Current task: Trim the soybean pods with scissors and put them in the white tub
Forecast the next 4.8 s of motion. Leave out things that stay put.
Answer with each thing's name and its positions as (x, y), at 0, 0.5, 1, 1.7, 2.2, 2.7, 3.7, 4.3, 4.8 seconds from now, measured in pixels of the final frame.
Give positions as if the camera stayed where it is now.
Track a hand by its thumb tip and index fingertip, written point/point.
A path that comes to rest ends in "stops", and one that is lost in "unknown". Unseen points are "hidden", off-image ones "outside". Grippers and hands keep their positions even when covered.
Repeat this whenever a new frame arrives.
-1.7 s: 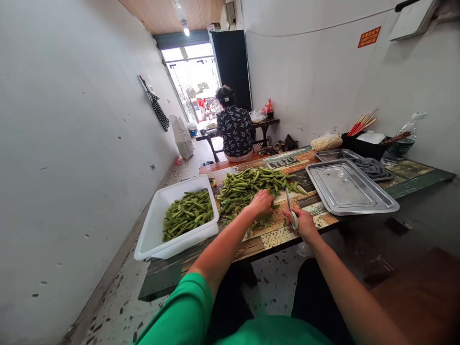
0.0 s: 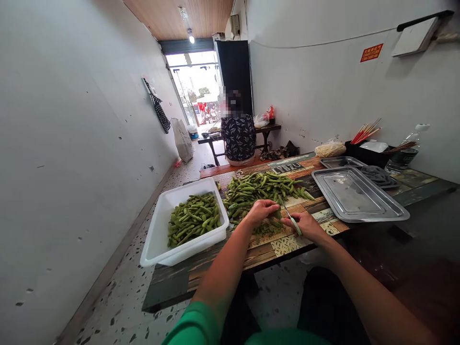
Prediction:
scissors with pale green handles: (292, 219) (292, 220) (301, 217) (294, 220) (293, 221) (289, 219) (300, 220) (289, 219) (287, 221)
small bunch of green soybean pods: (277, 207) (277, 208) (277, 207) (276, 206) (268, 202) (272, 204) (278, 201) (272, 206) (264, 204)
left hand: (281, 206)/(278, 210) (280, 209)/(278, 213) (276, 210)/(276, 208) (283, 208)/(281, 208) (279, 199)/(272, 202) (283, 203)/(277, 207) (282, 202)/(279, 201) (278, 209)/(275, 209) (275, 200)/(268, 202)
right hand: (281, 222)/(285, 224) (282, 219)/(289, 228) (291, 210)/(293, 219) (282, 218)/(291, 228) (281, 218)/(286, 226) (278, 215)/(284, 226) (291, 214)/(292, 223) (278, 219)/(285, 227) (276, 217)/(281, 226)

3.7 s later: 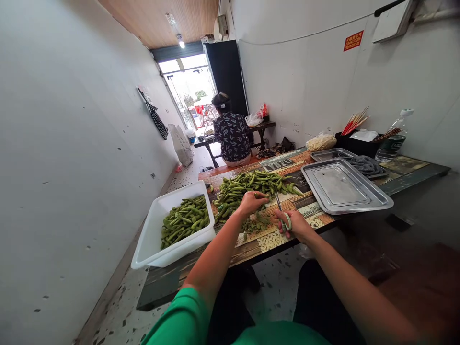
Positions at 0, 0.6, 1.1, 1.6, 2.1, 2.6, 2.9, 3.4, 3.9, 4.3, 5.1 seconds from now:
scissors with pale green handles: (283, 216) (273, 215) (271, 217) (272, 214) (280, 212) (279, 214) (277, 213) (270, 211) stops
small bunch of green soybean pods: (264, 198) (258, 204) (249, 203) (252, 201) hidden hidden hidden hidden hidden hidden hidden
left hand: (267, 199)/(266, 198) (263, 206)/(261, 206) (258, 197)/(254, 200) (260, 199)/(254, 201) (201, 194)/(196, 189) (253, 206)/(254, 204) (252, 199)/(254, 198) (255, 200)/(258, 198) (257, 200)/(260, 202) (258, 203)/(259, 205) (257, 197)/(254, 200)
right hand: (273, 210)/(276, 219) (262, 216)/(271, 223) (259, 214)/(265, 222) (263, 212)/(270, 221) (270, 210)/(275, 216) (270, 215)/(274, 220) (266, 213)/(272, 219) (258, 212)/(267, 218) (257, 209)/(265, 217) (258, 212)/(267, 220) (255, 211)/(262, 217)

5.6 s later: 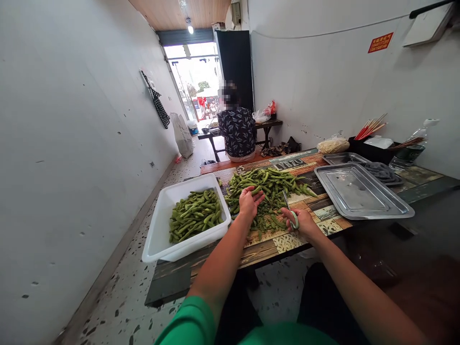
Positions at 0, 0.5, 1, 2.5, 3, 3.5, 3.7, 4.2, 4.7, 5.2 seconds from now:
scissors with pale green handles: (290, 213) (290, 215) (289, 214) (291, 218) (293, 221) (292, 216) (292, 215) (291, 213) (298, 216) (298, 218)
small bunch of green soybean pods: (256, 191) hidden hidden (278, 203) (277, 207) (272, 204) (274, 204) (276, 203) (214, 177) hidden
left hand: (254, 190)/(253, 188) (264, 200)/(271, 199) (264, 200)/(266, 199) (280, 203)/(280, 207) (283, 208)/(277, 214) (278, 196)/(271, 198) (278, 196)/(270, 198) (280, 199)/(271, 200) (219, 179)/(220, 175) (252, 197)/(244, 188)
right hand: (280, 208)/(282, 216) (279, 213)/(285, 219) (278, 212)/(282, 218) (279, 219)/(287, 223) (282, 223)/(290, 229) (281, 214)/(287, 221) (280, 211)/(286, 219) (280, 210)/(285, 218) (289, 211)/(291, 219) (289, 214)/(292, 221)

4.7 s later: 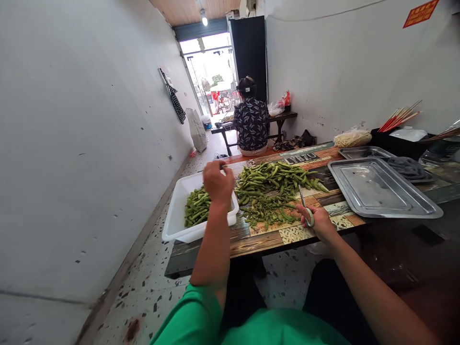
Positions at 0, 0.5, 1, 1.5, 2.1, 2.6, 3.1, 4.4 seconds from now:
scissors with pale green handles: (305, 210) (306, 212) (305, 210) (302, 210) (303, 211) (299, 208) (295, 206) (294, 206)
left hand: (228, 171)/(229, 167) (261, 190)/(253, 182) (276, 198)/(276, 191) (260, 196)/(264, 191) (266, 193)/(268, 191) (281, 193)/(285, 188) (284, 196)/(289, 191) (281, 187)/(273, 190)
right hand: (296, 205)/(298, 213) (296, 208)/(300, 215) (295, 209)/(300, 216) (293, 209)/(296, 215) (292, 209)/(295, 214) (287, 207)/(295, 215) (284, 204)/(289, 211) (282, 204)/(287, 210)

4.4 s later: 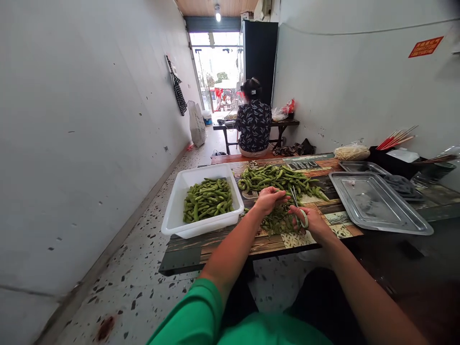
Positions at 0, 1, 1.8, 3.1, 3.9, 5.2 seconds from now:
scissors with pale green handles: (299, 211) (288, 235) (298, 210) (295, 213) (302, 221) (303, 219)
small bunch of green soybean pods: (282, 198) hidden (283, 196) (273, 193) hidden (281, 198)
left hand: (288, 191)/(279, 193) (266, 192)/(270, 189) (285, 197)/(284, 199) (273, 185)/(273, 190) (268, 204)/(266, 201) (289, 202)/(284, 202)
right hand: (288, 208)/(291, 215) (276, 237)/(290, 244) (287, 206)/(291, 215) (284, 207)/(288, 219) (290, 218)/(296, 228) (292, 217)/(303, 225)

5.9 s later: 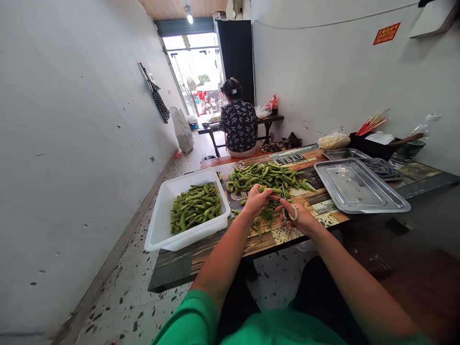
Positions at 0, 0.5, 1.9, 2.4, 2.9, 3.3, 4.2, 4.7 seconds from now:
scissors with pale green handles: (288, 209) (288, 209) (282, 216) (283, 214) (284, 212) (286, 213) (286, 216) (283, 217)
small bunch of green soybean pods: (270, 191) (249, 180) hidden hidden hidden hidden hidden hidden
green soybean pod: hidden hidden (264, 201) (266, 199) (262, 195) (255, 191) (260, 197) (267, 204)
left hand: (275, 188)/(266, 190) (247, 180)/(244, 176) (270, 199)/(265, 202) (272, 201)/(268, 203) (269, 194)/(264, 194) (255, 193)/(258, 189) (264, 199)/(262, 199) (272, 206)/(271, 205)
right hand: (279, 199)/(279, 211) (278, 202)/(281, 212) (270, 217)/(283, 224) (271, 209)/(275, 221) (274, 210)/(276, 216) (274, 211)/(280, 217) (273, 215)/(281, 222) (271, 217)/(284, 225)

